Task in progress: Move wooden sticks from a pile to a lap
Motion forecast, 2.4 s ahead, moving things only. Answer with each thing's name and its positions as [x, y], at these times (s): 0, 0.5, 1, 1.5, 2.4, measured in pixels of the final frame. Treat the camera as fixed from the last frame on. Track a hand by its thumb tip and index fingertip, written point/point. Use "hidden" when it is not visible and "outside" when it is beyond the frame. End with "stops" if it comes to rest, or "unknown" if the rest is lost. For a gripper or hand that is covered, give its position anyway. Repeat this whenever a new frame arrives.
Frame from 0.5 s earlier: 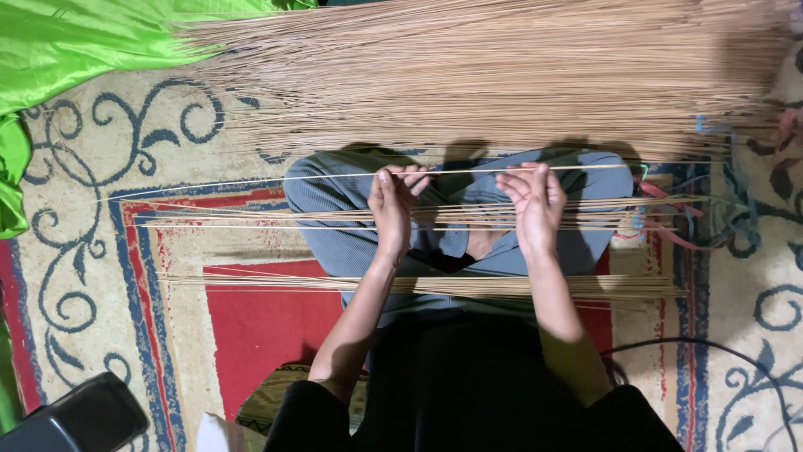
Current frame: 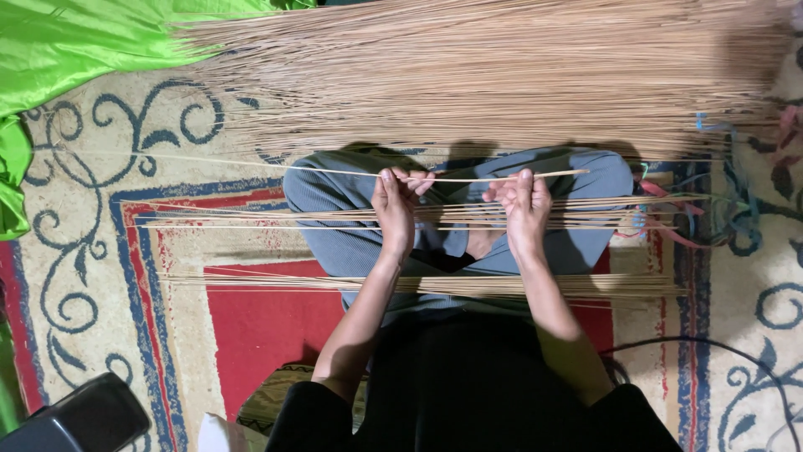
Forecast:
long thin wooden stick: [326, 171] [318, 175] [315, 177] [360, 179] [383, 223]
left hand: [383, 175]/[404, 174] [410, 177]/[421, 174] [412, 176]/[423, 173] [371, 183]/[391, 182] [395, 215]/[405, 226]
right hand: [529, 173]/[511, 177] [546, 177]/[522, 181] [541, 181]/[517, 179] [564, 177]/[546, 178] [553, 217]/[542, 224]

